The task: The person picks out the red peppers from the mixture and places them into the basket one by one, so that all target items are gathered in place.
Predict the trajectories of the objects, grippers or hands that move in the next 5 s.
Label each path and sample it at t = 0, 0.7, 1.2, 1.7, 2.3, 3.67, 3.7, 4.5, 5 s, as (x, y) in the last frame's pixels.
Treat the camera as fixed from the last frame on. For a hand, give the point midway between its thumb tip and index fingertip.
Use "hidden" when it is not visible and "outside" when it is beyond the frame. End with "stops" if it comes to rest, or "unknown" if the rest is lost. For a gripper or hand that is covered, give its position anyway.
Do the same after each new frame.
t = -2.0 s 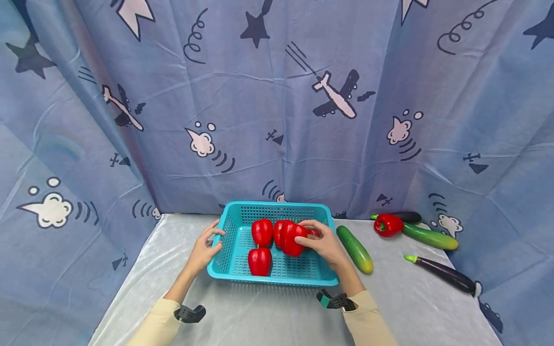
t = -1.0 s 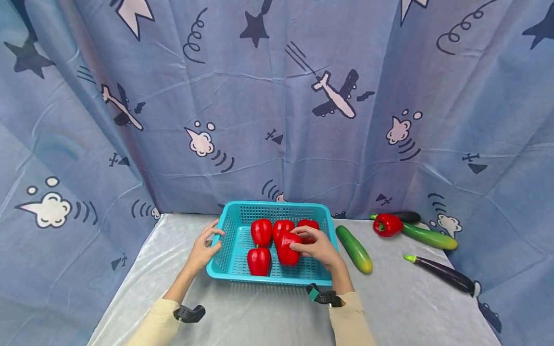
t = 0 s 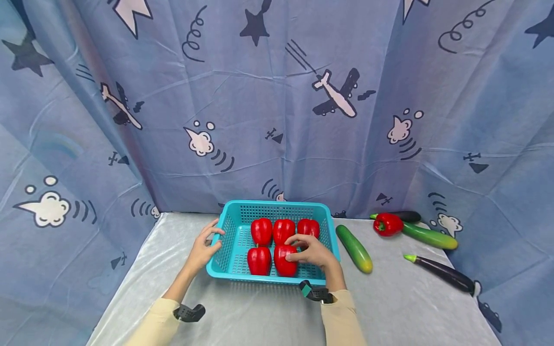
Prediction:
right hand: (295, 250) (293, 254) (293, 254) (295, 247) (307, 235) (357, 238) (358, 238) (383, 244) (401, 234)

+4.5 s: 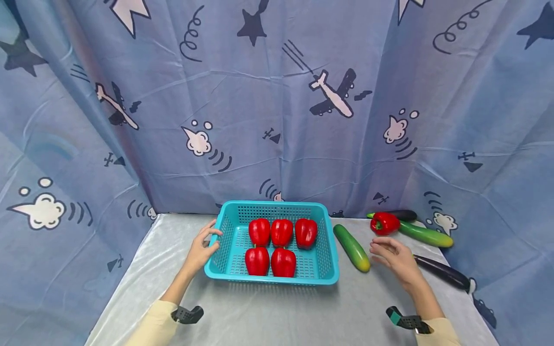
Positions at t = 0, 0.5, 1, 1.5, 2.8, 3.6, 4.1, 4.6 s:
red bell pepper: (384, 223) (384, 223) (384, 223) (385, 224) (384, 222) (372, 222) (363, 227) (354, 230)
right hand: (381, 243) (398, 232) (401, 225) (397, 221) (397, 218) (387, 221) (379, 220) (367, 223)

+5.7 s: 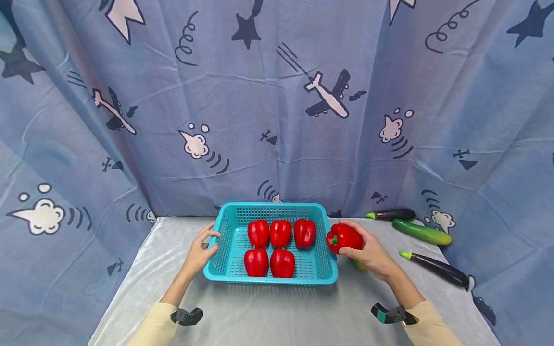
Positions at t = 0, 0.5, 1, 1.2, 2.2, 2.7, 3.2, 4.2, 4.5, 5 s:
red bell pepper: (345, 239) (345, 238) (344, 242) (342, 244) (327, 242) (321, 243) (315, 250) (308, 260) stops
right hand: (348, 234) (353, 230) (353, 234) (352, 238) (338, 234) (332, 236) (324, 242) (313, 253) stops

